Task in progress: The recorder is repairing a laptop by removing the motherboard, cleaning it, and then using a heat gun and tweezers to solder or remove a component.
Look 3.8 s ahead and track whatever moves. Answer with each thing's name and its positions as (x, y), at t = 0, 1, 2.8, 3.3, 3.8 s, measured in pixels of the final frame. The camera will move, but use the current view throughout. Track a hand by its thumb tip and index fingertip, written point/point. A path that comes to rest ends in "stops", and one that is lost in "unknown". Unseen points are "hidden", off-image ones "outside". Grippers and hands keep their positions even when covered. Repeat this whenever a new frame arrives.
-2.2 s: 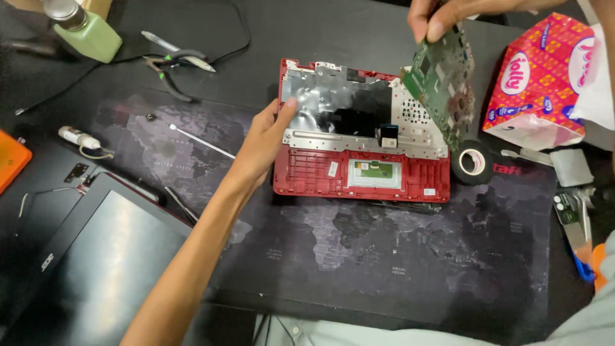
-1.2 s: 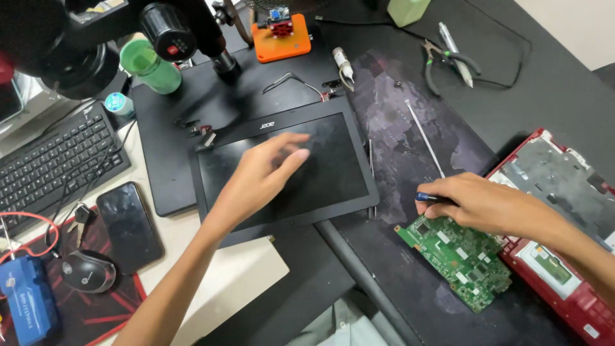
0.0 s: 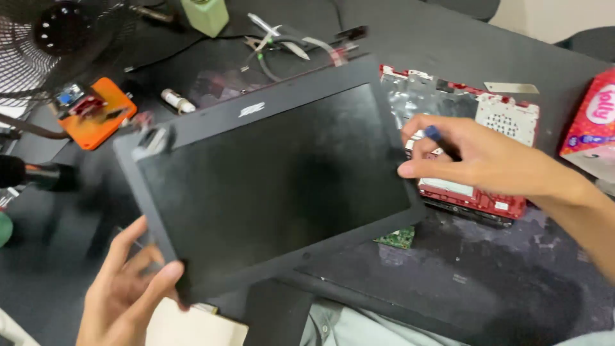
green laptop motherboard: (396, 237) (396, 237) (368, 171) (391, 153) (391, 151)
Acer laptop screen: (274, 178) (446, 140) (471, 152) stops
blue and black screwdriver: (442, 142) (553, 161) (454, 143) stops
left hand: (176, 271)/(154, 221) (357, 143)/(358, 96) (324, 142)/(333, 136) (347, 128)/(353, 124) (338, 149)/(329, 125)
right hand: (404, 175)/(408, 160) (518, 174)/(545, 172) unknown

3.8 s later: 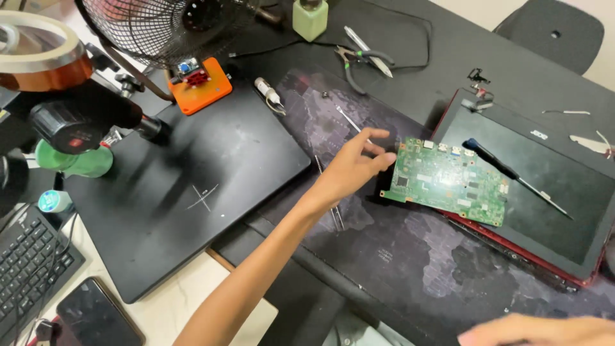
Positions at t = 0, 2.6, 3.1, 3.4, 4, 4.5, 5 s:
metal desk fan: (178, 24) outside outside outside outside stops
small device with orange base: (199, 84) (184, 93) (182, 94) (184, 96) (199, 93) stops
black USB cable: (283, 45) (283, 45) (283, 45) (283, 45) (300, 31) (293, 43) (289, 55)
left hand: (393, 156)/(389, 134) (238, 105)/(170, 79) (237, 106)/(167, 78) (242, 106)/(162, 78) (222, 100)/(189, 76) (234, 101)/(194, 82) (226, 100)/(195, 77)

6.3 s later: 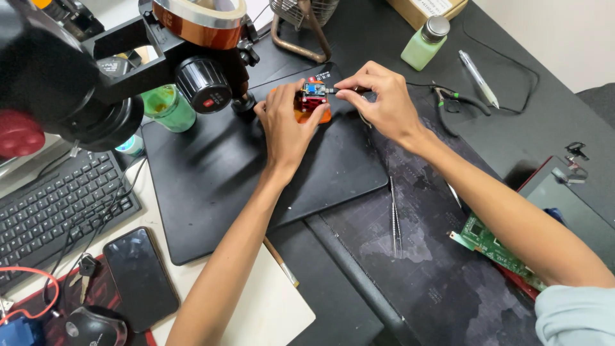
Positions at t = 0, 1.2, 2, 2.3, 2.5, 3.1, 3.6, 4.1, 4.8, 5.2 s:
green laptop motherboard: (492, 248) (492, 248) (492, 248) (492, 248) (492, 248) (492, 248) (535, 245) (537, 234) (325, 154) (289, 143)
small device with orange base: (312, 102) (314, 102) (308, 104) (310, 103) (313, 106) (307, 102) (309, 111) (296, 108) stops
black USB cable: (411, 85) (409, 86) (396, 84) stops
left hand: (326, 108)/(302, 82) (325, 109)/(302, 82) (327, 113)/(298, 77) (327, 114)/(292, 70) (327, 114)/(294, 71) (328, 117)/(297, 77) (331, 122)/(300, 78) (417, 197)/(417, 173) (285, 168)/(279, 140) (256, 163)/(244, 135)
right hand: (340, 96)/(338, 84) (336, 96)/(335, 84) (338, 103)/(335, 79) (338, 113)/(334, 76) (336, 119)/(331, 81) (342, 124)/(337, 78) (490, 242)/(497, 188) (486, 266)/(510, 199) (358, 209)/(401, 81) (358, 201)/(365, 87)

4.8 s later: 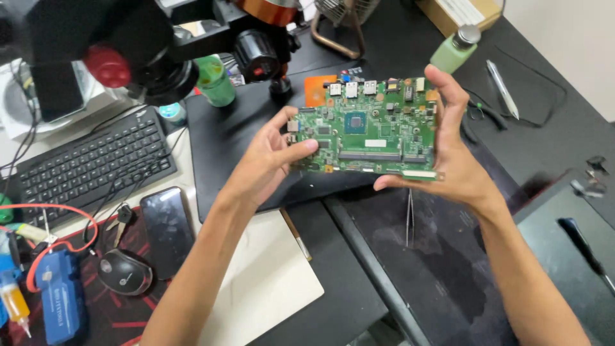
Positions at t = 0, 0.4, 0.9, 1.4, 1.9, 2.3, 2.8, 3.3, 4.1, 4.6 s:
green laptop motherboard: (363, 128) (332, 127) (327, 135) (310, 157) (311, 160) (321, 158) stops
green flux jar: (215, 82) (215, 82) (215, 82) (215, 82) (215, 82) (215, 92) (214, 87) (269, 144) (311, 176) (319, 178)
metal tweezers: (409, 219) (409, 219) (409, 219) (409, 219) (409, 219) (409, 219) (411, 219) (423, 217) (464, 168) (399, 193)
left hand: (316, 145)/(313, 119) (290, 137)/(282, 111) (291, 140)/(285, 118) (277, 148)/(263, 145) (253, 129)/(235, 132) (226, 113)/(188, 102) (232, 102)/(194, 87) (271, 165)/(246, 127) (314, 202)/(296, 155) (321, 209)/(312, 156)
right hand: (380, 192)/(441, 71) (382, 184)/(404, 76) (363, 180)/(386, 87) (347, 189)/(349, 120) (350, 194)/(353, 127) (403, 193)/(416, 185) (405, 203)/(424, 184) (420, 215)/(429, 189) (444, 194)/(452, 173) (381, 193)/(399, 178)

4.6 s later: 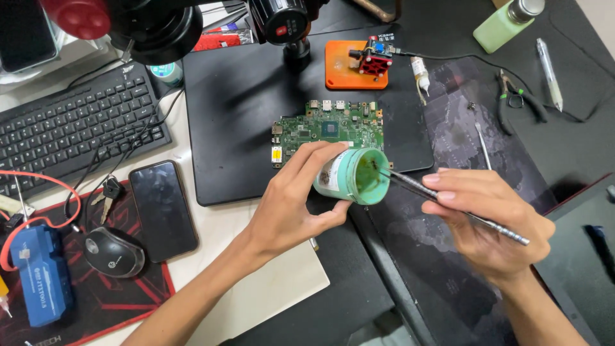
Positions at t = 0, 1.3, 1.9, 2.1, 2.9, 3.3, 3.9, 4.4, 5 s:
green flux jar: (354, 175) (355, 173) (323, 148) (267, 119) (225, 108) stops
metal tweezers: (452, 204) (418, 202) (452, 162) (454, 151) (432, 153) (431, 154) (431, 154) (435, 152) (438, 154)
black stereo microscope: (135, 17) (135, 17) (135, 17) (135, 17) (135, 17) outside (249, 34) (497, 9) outside
left hand: (344, 204)/(344, 145) (344, 203)/(347, 143) (326, 180)/(308, 128) (287, 149)/(250, 109) (200, 86)/outside (214, 84)/(89, 3) (342, 181)/(255, 141) (450, 166)/(449, 102) (505, 88)/(507, 4)
right hand: (423, 199)/(451, 185) (396, 199)/(410, 186) (462, 165)/(477, 164) (458, 153)/(470, 154) (433, 157)/(439, 152) (428, 157)/(435, 153) (424, 155)/(431, 151) (421, 153)/(427, 150) (417, 154)/(423, 152)

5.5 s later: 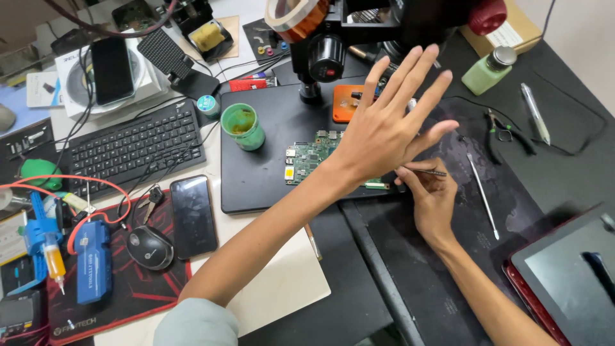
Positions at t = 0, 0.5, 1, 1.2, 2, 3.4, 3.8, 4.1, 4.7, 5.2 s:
metal tweezers: (421, 171) (400, 169) (407, 169) (418, 190) (433, 202) (411, 178) (411, 178) (409, 178) (408, 174) (399, 161)
black and yellow heat gun: hidden outside outside outside outside (198, 2) (195, 7) (200, 7) outside (180, 29)
left hand: (449, 124)/(441, 74) (238, 40)/(235, 40) outside outside outside (227, 4)/outside (226, 11)/outside (229, 10)/outside outside outside
right hand: (402, 171)/(406, 168) (400, 170)/(406, 169) (406, 171)/(412, 169) (423, 192)/(419, 189) (434, 202)/(429, 197) (409, 179)/(414, 177) (408, 179)/(414, 177) (408, 179)/(414, 178) (407, 176)/(411, 171) (399, 162)/(404, 158)

